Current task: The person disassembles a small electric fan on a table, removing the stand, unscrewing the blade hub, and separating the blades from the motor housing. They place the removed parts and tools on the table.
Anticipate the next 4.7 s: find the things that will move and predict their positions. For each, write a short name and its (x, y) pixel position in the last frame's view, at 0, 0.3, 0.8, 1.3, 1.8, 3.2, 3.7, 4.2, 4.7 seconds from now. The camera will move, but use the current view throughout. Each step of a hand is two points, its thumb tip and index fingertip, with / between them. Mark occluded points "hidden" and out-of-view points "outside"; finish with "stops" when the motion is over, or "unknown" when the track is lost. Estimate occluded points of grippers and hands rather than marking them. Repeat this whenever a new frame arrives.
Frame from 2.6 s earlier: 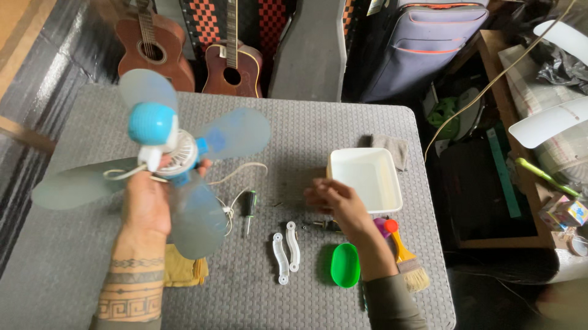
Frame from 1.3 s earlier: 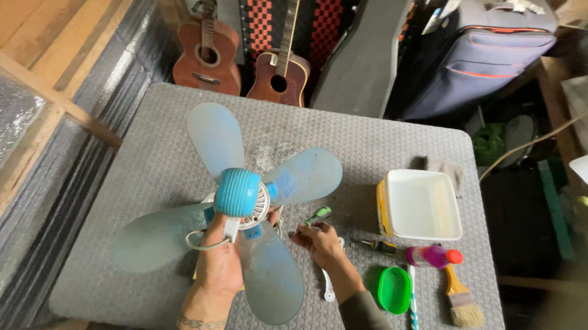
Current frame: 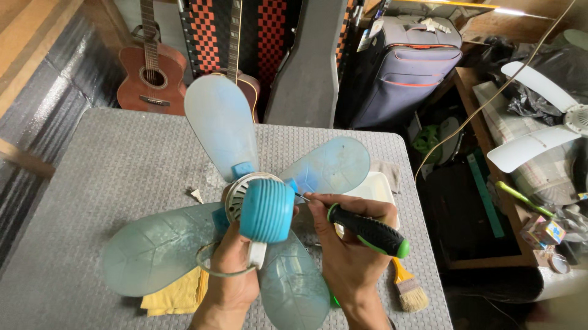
small blue electric fan: (255, 204) (264, 204) (264, 206) (263, 202) (262, 195) (257, 200) (260, 196) (278, 201) (284, 195)
black and green screwdriver: (358, 225) (368, 237) (385, 216) (395, 199) (400, 231) (384, 227) (397, 189) (346, 146) (360, 156)
left hand: (247, 219)/(269, 200) (256, 220)/(255, 185) (251, 223)/(251, 182) (243, 223)/(258, 203) (233, 198)/(273, 179) (229, 199)/(264, 183) (235, 189)/(277, 184) (254, 195)/(286, 198) (255, 195)/(298, 238)
right hand: (316, 208)/(348, 206) (322, 212)/(352, 208) (335, 201)/(357, 202) (347, 194)/(361, 194) (345, 222)/(370, 216) (339, 222)/(359, 214) (356, 196)/(356, 185) (316, 169)/(319, 146) (324, 161)/(324, 156)

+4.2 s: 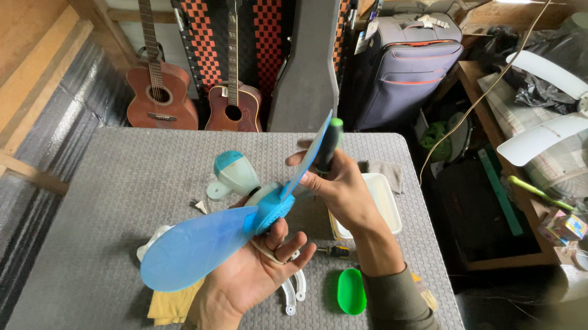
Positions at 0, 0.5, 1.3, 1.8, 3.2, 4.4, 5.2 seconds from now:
small blue electric fan: (267, 207) (274, 201) (280, 185) (279, 186) (238, 198) (266, 207) (283, 214)
black and green screwdriver: (327, 148) (342, 158) (350, 184) (340, 200) (309, 255) (305, 258) (305, 258)
left hand: (245, 202)/(273, 204) (247, 203)/(290, 243) (264, 206)/(224, 177) (269, 216)/(251, 198) (231, 191)/(245, 191) (268, 210)/(275, 175) (287, 217)/(300, 191)
right hand: (303, 174)/(307, 151) (312, 165)/(312, 160) (334, 170)/(331, 175) (329, 184)/(327, 188) (311, 264)/(317, 251) (300, 229)/(306, 224) (307, 246)/(306, 234)

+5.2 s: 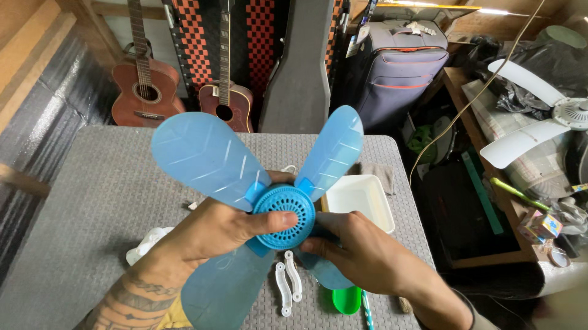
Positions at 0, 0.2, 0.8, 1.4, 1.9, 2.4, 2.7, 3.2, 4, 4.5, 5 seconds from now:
small blue electric fan: (283, 216) (285, 217) (287, 193) (278, 180) (272, 185) (287, 165) (284, 170) (275, 182) (278, 185) (279, 179) (274, 183)
left hand: (290, 219)/(299, 193) (292, 218)/(305, 198) (247, 160)/(272, 161) (261, 195)/(252, 166) (262, 202)/(261, 179) (258, 188)/(221, 166) (287, 200)/(259, 175) (292, 194)/(265, 154) (289, 199)/(273, 163) (292, 193)/(270, 153) (294, 198)/(267, 153)
right hand: (307, 248)/(305, 236) (305, 249)/(301, 240) (296, 225)/(294, 227) (298, 195)/(290, 208) (299, 194)/(284, 214) (302, 180)/(285, 188) (304, 180)/(288, 195) (298, 185)/(288, 212) (297, 197)/(286, 218) (304, 199)/(287, 211) (300, 196)/(287, 219)

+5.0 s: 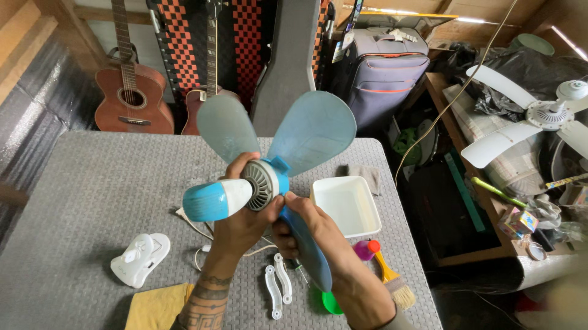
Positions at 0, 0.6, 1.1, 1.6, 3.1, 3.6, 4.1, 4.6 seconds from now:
small blue electric fan: (264, 183) (267, 185) (254, 185) (254, 195) (235, 208) (243, 205) (269, 201) (288, 191)
left hand: (283, 198)/(257, 154) (287, 201)/(256, 155) (277, 203)/(239, 154) (271, 208)/(250, 170) (251, 230)/(235, 205) (261, 229)/(242, 202) (263, 206)/(238, 189) (267, 215)/(273, 211)
right hand: (290, 196)/(276, 219) (297, 206)/(283, 227) (281, 204)/(266, 226) (273, 211)/(264, 234) (279, 243)/(271, 237) (295, 235)/(272, 238) (278, 239)/(263, 232) (291, 237)/(279, 220)

